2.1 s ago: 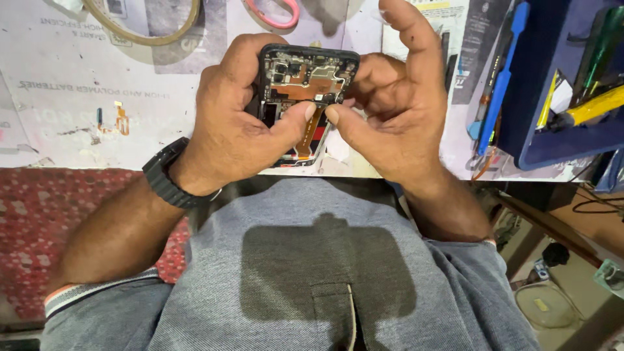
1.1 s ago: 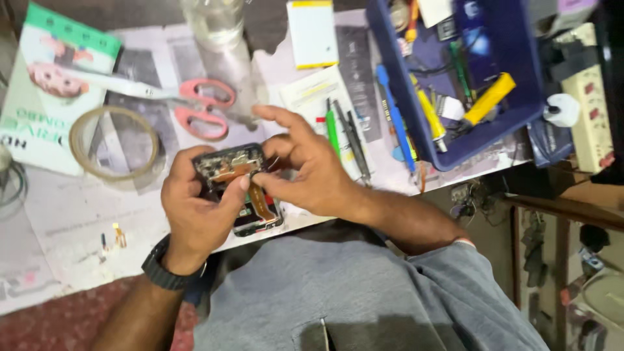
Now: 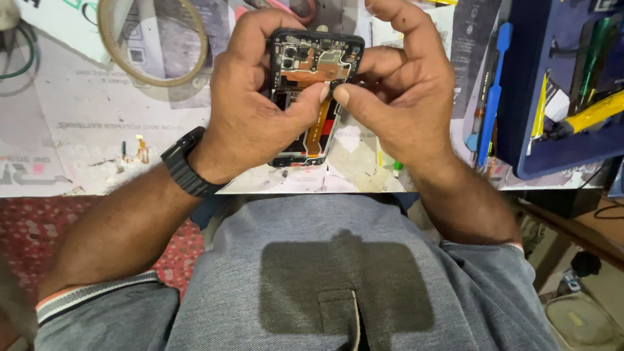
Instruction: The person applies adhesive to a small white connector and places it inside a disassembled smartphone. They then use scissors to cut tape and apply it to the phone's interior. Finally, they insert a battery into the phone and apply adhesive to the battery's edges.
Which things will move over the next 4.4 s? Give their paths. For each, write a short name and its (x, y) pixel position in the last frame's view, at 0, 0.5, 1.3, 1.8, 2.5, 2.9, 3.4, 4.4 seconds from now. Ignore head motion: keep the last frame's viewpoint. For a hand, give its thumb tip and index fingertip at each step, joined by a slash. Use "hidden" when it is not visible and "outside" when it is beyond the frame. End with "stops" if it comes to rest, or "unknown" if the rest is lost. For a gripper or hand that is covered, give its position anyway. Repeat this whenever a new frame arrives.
left hand: (323, 84)/(298, 36) (318, 80)/(298, 30) (322, 86)/(297, 29) (321, 87)/(298, 31) (315, 81)/(294, 27) (308, 84)/(292, 24) (310, 87)/(287, 27) (311, 121)/(299, 58)
right hand: (344, 89)/(378, 8) (344, 82)/(386, 5) (337, 84)/(397, 1) (336, 83)/outside (341, 81)/outside (328, 84)/outside (331, 83)/outside (343, 76)/(350, 55)

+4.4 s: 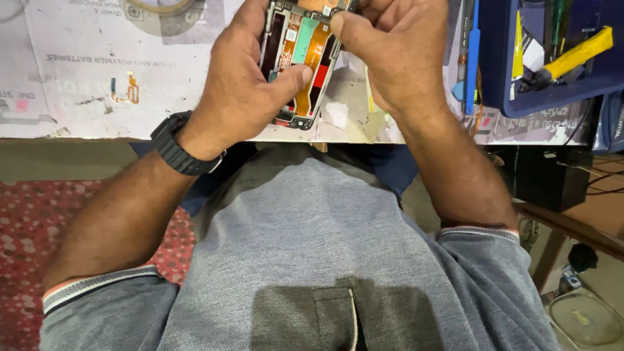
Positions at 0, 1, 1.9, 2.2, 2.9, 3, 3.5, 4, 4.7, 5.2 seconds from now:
disassembled smartphone: (304, 41) (293, 38) (283, 28) (284, 28) (285, 29) (285, 28) stops
left hand: (307, 68)/(293, 3) (294, 62)/(278, 8) (291, 61)/outside (293, 61)/outside (290, 60)/outside (288, 61)/outside (292, 58)/outside (290, 59)/outside (289, 57)/outside (292, 59)/outside
right hand: (336, 21)/outside (302, 43)/outside (333, 77)/(348, 26) (327, 76)/(316, 59) (318, 76)/(316, 60) (318, 78)/(316, 61) (324, 79)/(320, 60) (316, 75)/(321, 58) (297, 62)/(302, 48) (295, 56)/(299, 44)

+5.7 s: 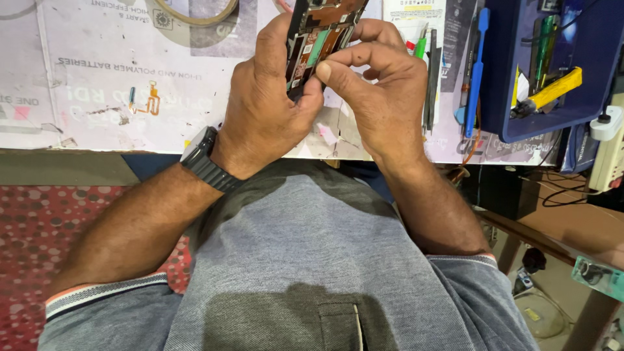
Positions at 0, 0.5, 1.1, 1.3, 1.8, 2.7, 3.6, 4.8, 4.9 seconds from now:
left hand: (317, 76)/(288, 12) (318, 76)/(290, 16) (320, 74)/(296, 17) (320, 75)/(299, 20) (317, 71)/(299, 25) (320, 46)/(293, 24) (319, 50)/(289, 30) (320, 57)/(295, 37) (322, 57)/(295, 38)
right hand: (320, 70)/(326, 60) (321, 68)/(326, 59) (324, 66)/(328, 59) (322, 63)/(329, 56) (327, 63)/(335, 58) (326, 77)/(335, 50) (321, 85)/(371, 15) (323, 70)/(369, 11) (327, 64)/(368, 10)

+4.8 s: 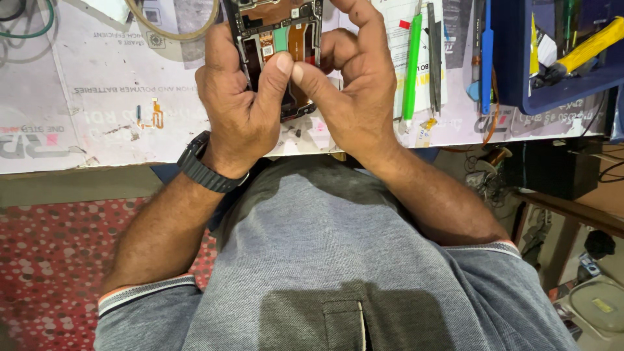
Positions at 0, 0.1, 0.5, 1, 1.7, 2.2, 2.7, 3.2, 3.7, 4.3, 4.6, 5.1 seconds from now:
left hand: (284, 58)/(259, 43) (287, 58)/(261, 45) (278, 59)/(258, 47) (262, 57)/(260, 29) (257, 48)/(262, 36) (254, 48)/(261, 46) (258, 48)/(262, 26) (255, 58)/(269, 27) (251, 59)/(265, 37) (251, 50)/(261, 71) (252, 51)/(264, 47) (259, 57)/(275, 38)
right hand: (295, 71)/(332, 4) (299, 64)/(331, 4) (298, 60)/(326, 8) (290, 54)/outside (282, 50)/outside (299, 50)/(325, 3) (284, 48)/outside (297, 52)/outside (302, 54)/outside (285, 86)/(312, 9) (293, 77)/outside (287, 55)/outside

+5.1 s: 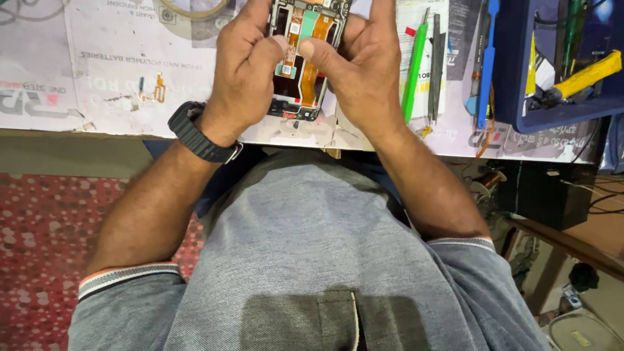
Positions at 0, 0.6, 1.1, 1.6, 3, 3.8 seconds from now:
disassembled smartphone: (306, 33) (316, 43) (321, 78) (317, 78) (309, 72) (316, 58)
left hand: (280, 41)/(297, 23) (304, 32)/(308, 11) (298, 37)/(301, 41) (304, 37)/(305, 36) (302, 39)/(303, 30) (302, 34)/(291, 26)
right hand: (307, 42)/outside (315, 45)/outside (326, 76)/outside (329, 64)/outside (326, 49)/outside (424, 25)/(434, 17)

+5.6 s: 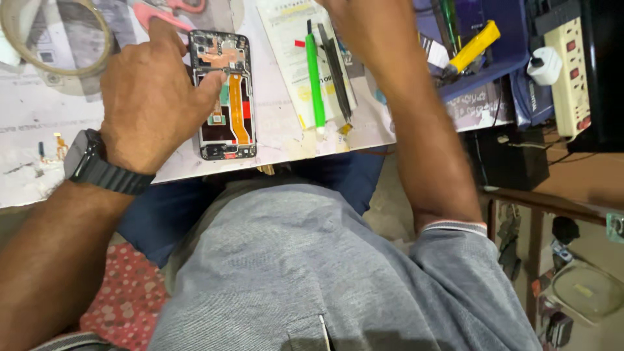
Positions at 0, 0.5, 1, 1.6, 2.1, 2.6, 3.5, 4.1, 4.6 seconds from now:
disassembled smartphone: (224, 95) (224, 95) (224, 95) (224, 95) (224, 95) (224, 95) (223, 94) (213, 73) (209, 81)
white phone battery with yellow edges: hidden hidden (298, 29) (241, 81) (250, 80) (275, 92) (296, 102) (249, 106) (248, 86)
left hand: (220, 73)/(175, 46) (205, 64)/(173, 38) (189, 41)/(207, 64) (223, 86)/(221, 77) (228, 91)/(226, 74) (191, 85)/(172, 70) (213, 85)/(223, 63) (208, 71)/(220, 52) (197, 67)/(218, 61)

